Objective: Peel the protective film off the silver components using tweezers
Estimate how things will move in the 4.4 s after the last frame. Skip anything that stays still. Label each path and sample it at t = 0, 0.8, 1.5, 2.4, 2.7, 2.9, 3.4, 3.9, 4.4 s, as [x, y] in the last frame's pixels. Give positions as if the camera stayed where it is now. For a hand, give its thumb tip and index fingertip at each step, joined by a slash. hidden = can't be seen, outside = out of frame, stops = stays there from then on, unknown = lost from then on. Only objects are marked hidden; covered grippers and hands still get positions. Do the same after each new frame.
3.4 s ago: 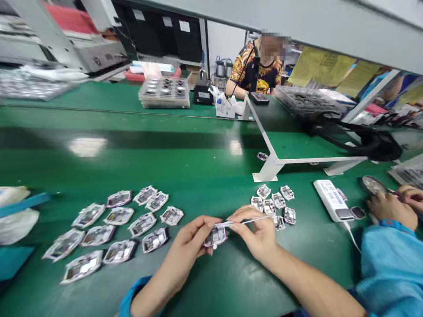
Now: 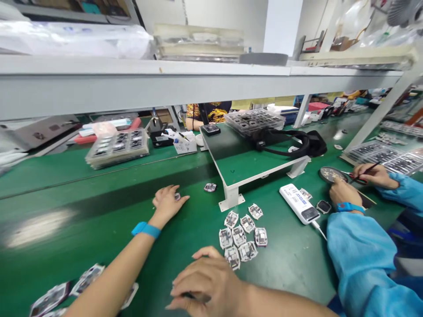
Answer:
metal tweezers: [188, 295] [200, 281] [198, 259] [188, 288] [190, 273] [189, 276] [189, 290] [195, 264] [199, 261]
silver component with purple rim: [210, 188] [188, 232] [161, 301] [160, 301] [156, 300] stops
right hand: [163, 308]/[174, 302] [175, 291]/[177, 288] [186, 263]/[190, 261] [171, 297]/[166, 300] [179, 280]/[178, 277] [174, 286]/[173, 285] [165, 303]/[161, 307] [179, 272]/[184, 273] [183, 269]/[185, 269]

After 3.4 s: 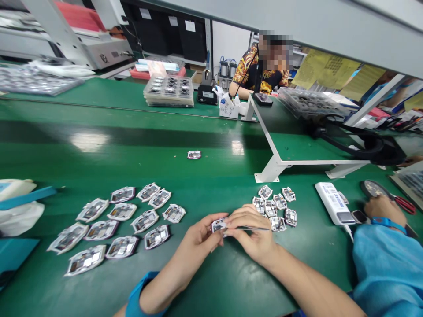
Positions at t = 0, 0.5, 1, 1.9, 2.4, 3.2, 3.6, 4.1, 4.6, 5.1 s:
metal tweezers: [247, 229] [246, 212] [250, 211] [247, 211] [252, 213] [249, 215] [248, 213] [245, 213] [245, 213] [245, 217]
silver component with purple rim: [219, 225] [223, 225] [224, 223] [227, 224] [226, 222] [230, 225] [228, 224] [231, 225] [229, 226] [227, 228]
left hand: [230, 229]/[229, 217] [222, 219]/[226, 215] [227, 224]/[226, 215] [230, 231]/[228, 216] [227, 222]/[226, 215] [223, 218]/[227, 216] [222, 219]/[227, 217] [225, 225]/[229, 219] [225, 230]/[230, 219] [222, 231]/[229, 221]
right hand: [226, 229]/[224, 231] [234, 212]/[235, 215] [237, 212]/[237, 212] [236, 210]/[238, 211] [235, 213]/[236, 215] [232, 217]/[234, 218] [233, 214]/[235, 216] [234, 212]/[235, 215] [234, 213]/[236, 215] [233, 218]/[234, 219]

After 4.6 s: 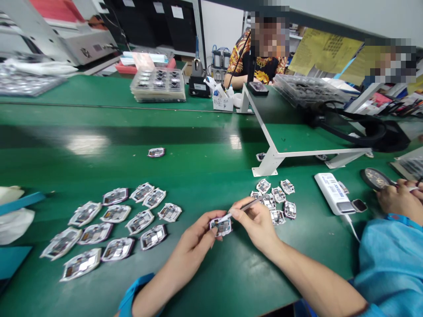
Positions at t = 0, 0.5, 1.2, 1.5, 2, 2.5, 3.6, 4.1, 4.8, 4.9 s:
metal tweezers: [241, 210] [241, 214] [246, 210] [245, 211] [246, 210] [245, 226] [245, 221] stops
silver component with purple rim: [221, 226] [219, 228] [220, 228] [220, 229] [217, 228] [213, 232] stops
left hand: [221, 227]/[226, 216] [218, 229]/[226, 218] [217, 228]/[225, 218] [221, 225]/[226, 221] [215, 213]/[221, 217] [218, 216]/[219, 222] [222, 219]/[222, 225] stops
right hand: [230, 210]/[232, 212] [228, 215]/[230, 216] [228, 214]/[230, 215] [228, 214]/[230, 214] [229, 214]/[230, 210] [226, 229]/[226, 228] [226, 222]/[225, 224] [228, 219]/[228, 220] stops

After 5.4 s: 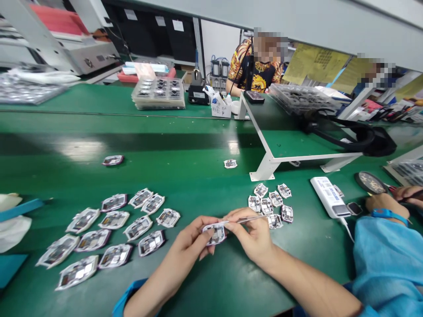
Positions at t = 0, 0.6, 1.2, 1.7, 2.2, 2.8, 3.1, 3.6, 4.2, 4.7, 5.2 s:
metal tweezers: [242, 220] [242, 225] [246, 220] [229, 223] [228, 223] [254, 203] [247, 205] [242, 236] [242, 213] [241, 217] [244, 211]
silver component with purple rim: [214, 233] [213, 234] [215, 209] [197, 156] [189, 156] [179, 157] stops
silver component with white rim: [230, 164] [230, 164] [230, 164] [230, 164] [228, 162] [240, 218] [229, 224] [216, 222] [210, 226] [211, 228] [213, 225]
left hand: [219, 227]/[221, 225] [217, 224]/[218, 227] [222, 214]/[214, 203] [200, 156]/[195, 153] [223, 167]/[220, 162] [229, 211]/[224, 202] [228, 221]/[225, 211] [227, 228]/[225, 213] [215, 220]/[221, 215] [218, 220]/[223, 216] [221, 226]/[222, 215]
right hand: [226, 224]/[227, 224] [225, 227]/[224, 227] [230, 220]/[230, 219] [217, 229]/[221, 225] [216, 233]/[220, 226] [242, 203]/[243, 201] [236, 206]/[238, 205] [218, 236]/[216, 237] [227, 216]/[229, 217] [226, 220]/[226, 219] [229, 213]/[230, 213]

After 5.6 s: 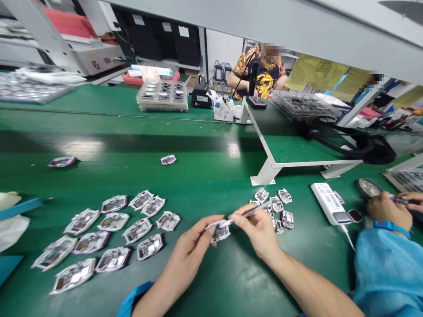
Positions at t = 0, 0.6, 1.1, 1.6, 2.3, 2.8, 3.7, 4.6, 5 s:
left hand: [217, 226]/[223, 221] [219, 226]/[224, 220] [223, 223]/[223, 220] [215, 221]/[221, 220] [218, 225]/[224, 222] [219, 231]/[226, 223] [219, 227]/[226, 223] [223, 233]/[227, 221] [222, 230]/[227, 223]

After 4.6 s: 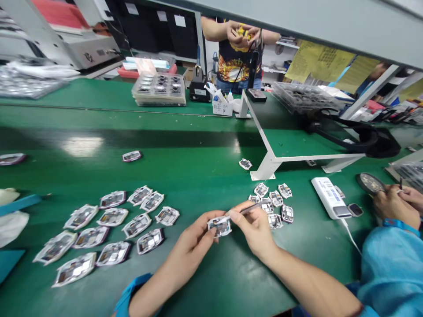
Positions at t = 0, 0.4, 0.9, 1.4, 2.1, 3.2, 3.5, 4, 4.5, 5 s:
metal tweezers: [241, 212] [243, 213] [245, 213] [242, 217] [244, 220] [241, 218] [240, 215] [242, 218] [245, 219] [245, 206]
silver component with white rim: [219, 226] [219, 227] [216, 225] [216, 231] [213, 233] [213, 233] [213, 230] [214, 230] [216, 228] [212, 210]
left hand: [221, 228]/[226, 216] [220, 225]/[225, 218] [212, 214]/[222, 213] [217, 216]/[221, 221] [217, 218]/[220, 226] [221, 218]/[218, 228] [222, 222]/[221, 222] [220, 222]/[221, 224] [222, 225]/[224, 218] [220, 214]/[217, 206]
right hand: [229, 211]/[231, 214] [229, 213]/[230, 217] [232, 214]/[233, 213] [226, 220]/[226, 220] [227, 223]/[227, 223] [226, 221]/[226, 223] [227, 217]/[228, 216] [226, 221]/[226, 222] [228, 221]/[226, 221] [235, 207]/[235, 206]

